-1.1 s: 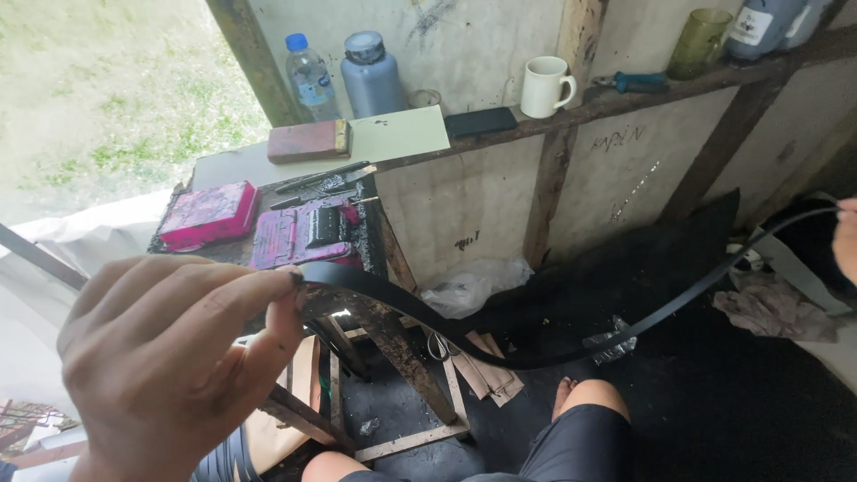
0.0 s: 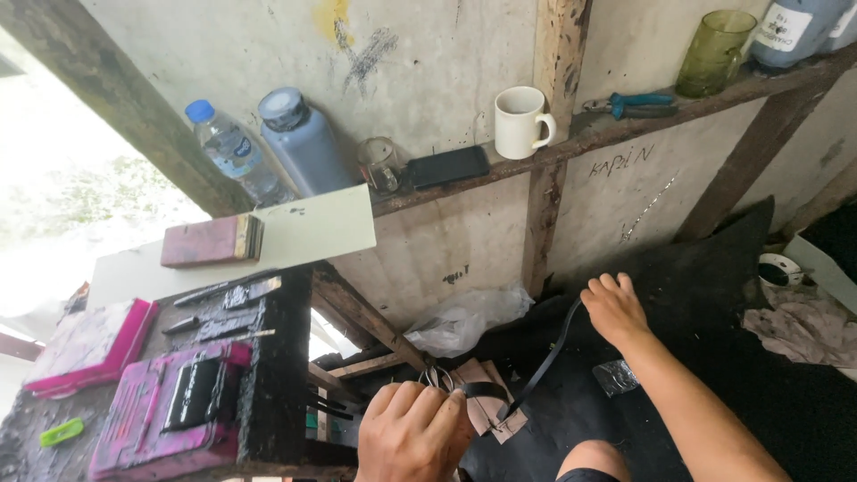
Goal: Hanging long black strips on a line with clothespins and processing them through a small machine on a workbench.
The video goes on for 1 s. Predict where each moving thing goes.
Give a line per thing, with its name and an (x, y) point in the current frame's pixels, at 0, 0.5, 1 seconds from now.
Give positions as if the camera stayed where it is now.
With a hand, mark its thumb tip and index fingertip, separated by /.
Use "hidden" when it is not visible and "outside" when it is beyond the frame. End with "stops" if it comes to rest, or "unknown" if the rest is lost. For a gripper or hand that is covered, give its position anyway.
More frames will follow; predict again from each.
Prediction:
long black strip: (528, 388) (536, 333) (562, 302)
left hand: (461, 392)/(450, 412) (487, 300)/(476, 318) (549, 248)/(542, 252)
right hand: (598, 302)/(588, 301) (560, 256)/(555, 259) (586, 199)/(581, 197)

